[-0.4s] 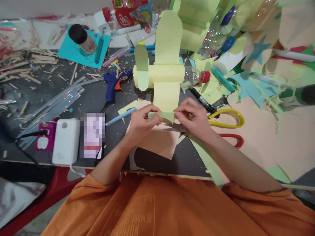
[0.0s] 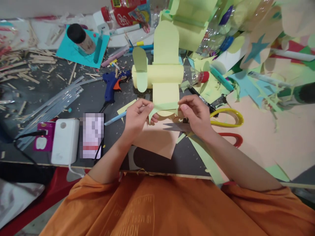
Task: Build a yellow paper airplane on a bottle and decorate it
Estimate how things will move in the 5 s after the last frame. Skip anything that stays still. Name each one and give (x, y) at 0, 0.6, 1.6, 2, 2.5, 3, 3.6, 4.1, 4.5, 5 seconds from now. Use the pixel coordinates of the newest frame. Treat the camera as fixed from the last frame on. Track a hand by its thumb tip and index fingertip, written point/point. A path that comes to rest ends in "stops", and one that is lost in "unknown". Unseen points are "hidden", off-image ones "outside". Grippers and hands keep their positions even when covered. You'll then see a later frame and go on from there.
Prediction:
light green paper piece: (164, 109) (167, 112) (154, 112) (160, 119) (164, 118) (163, 113) (162, 112) (153, 106) (153, 106) (151, 105)
left hand: (159, 104)/(151, 110) (164, 113)/(155, 110) (145, 102)/(140, 108) (151, 106)/(148, 107) (159, 109)/(157, 110) (169, 113)/(166, 111) (171, 111)/(164, 125) (158, 101)/(159, 122) (158, 100)/(158, 121) (156, 99)/(155, 120)
right hand: (181, 105)/(178, 107) (177, 115)/(171, 114) (184, 104)/(185, 107) (190, 111)/(184, 99) (168, 119)/(165, 114) (169, 114)/(172, 117) (168, 113)/(174, 119) (209, 112)/(208, 115) (228, 133)/(215, 126) (216, 137)/(204, 126)

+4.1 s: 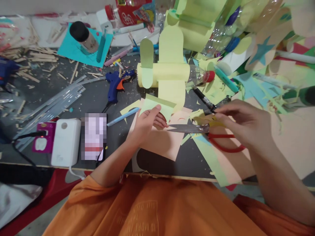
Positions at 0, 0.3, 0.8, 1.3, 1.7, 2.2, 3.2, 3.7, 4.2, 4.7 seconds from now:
light green paper piece: (158, 107) (157, 107) (155, 106) (157, 108) (158, 111) (158, 111) (159, 112) (160, 113) (161, 114) (162, 115)
scissors with red and yellow handles: (205, 129) (206, 129) (204, 134) (202, 136) (200, 138) stops
left hand: (164, 102)/(163, 123) (163, 100)/(162, 122) (160, 100)/(159, 120) (165, 103)/(158, 124) (163, 109)/(161, 128) (163, 112)/(161, 129) (164, 112)/(161, 130) (168, 113)/(161, 132) (170, 114)/(160, 136) (168, 116)/(161, 137)
right hand: (216, 113)/(214, 116) (233, 135)/(220, 128) (220, 138)/(208, 127) unknown

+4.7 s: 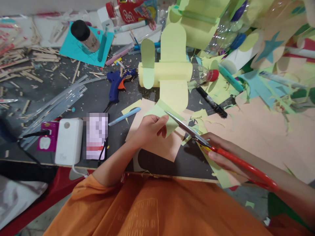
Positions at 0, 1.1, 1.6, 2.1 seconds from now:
light green paper piece: (163, 115) hidden (172, 121) (172, 121)
right hand: (202, 151)/(202, 154) (220, 182)/(210, 173) unknown

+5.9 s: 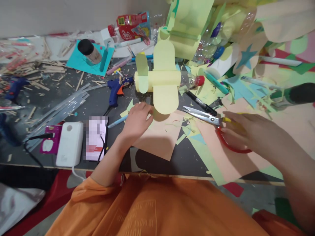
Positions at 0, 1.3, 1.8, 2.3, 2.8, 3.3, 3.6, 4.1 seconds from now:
yellow paper airplane on a bottle: (165, 77) (165, 77) (165, 77) (172, 93) (169, 91) stops
narrow light green paper strip: hidden (148, 110) (171, 105) (171, 98) (167, 96) (167, 96) (167, 96) (167, 119)
left hand: (149, 115)/(151, 115) (147, 105)/(139, 105) (159, 108)/(163, 112) (160, 99)/(163, 102) (152, 103)/(160, 100) (151, 107)/(162, 100) (152, 107)/(163, 100) (173, 117)/(167, 126)
right hand: (223, 127)/(221, 116) (198, 100)/(187, 85) (175, 104)/(180, 108) (179, 97)/(183, 103) (177, 96)/(177, 90) (177, 95)/(177, 93) (179, 94)/(180, 96) (172, 109)/(172, 113)

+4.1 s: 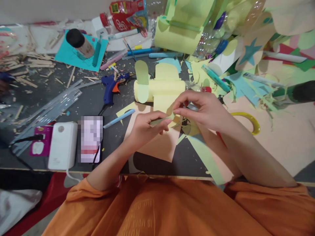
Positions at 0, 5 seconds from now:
narrow light green paper strip: (166, 119) (156, 117)
scissors with red and yellow handles: (215, 124) (194, 133)
left hand: (172, 117)/(166, 126) (160, 118)/(152, 132)
right hand: (171, 109)/(171, 113) (197, 155)/(194, 146)

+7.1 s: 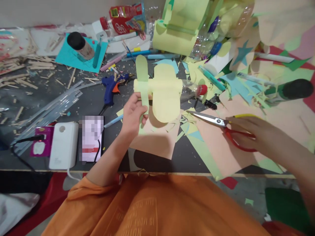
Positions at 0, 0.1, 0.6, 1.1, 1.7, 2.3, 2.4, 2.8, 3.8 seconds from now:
narrow light green paper strip: (145, 100) (142, 99) (164, 120) (198, 82) hidden hidden hidden hidden hidden
blue glue gun with orange trigger: (110, 84) (110, 84) (110, 84) (110, 84) (103, 78) (123, 81) (131, 81) (143, 81) (143, 83)
left hand: (150, 105)/(148, 103) (150, 102)/(143, 103) (161, 119)/(154, 127) (119, 98)/(120, 103) (112, 89)/(96, 85) (141, 96)/(127, 98) (147, 95)/(131, 97) (149, 88)/(140, 93) (147, 92)/(141, 89)

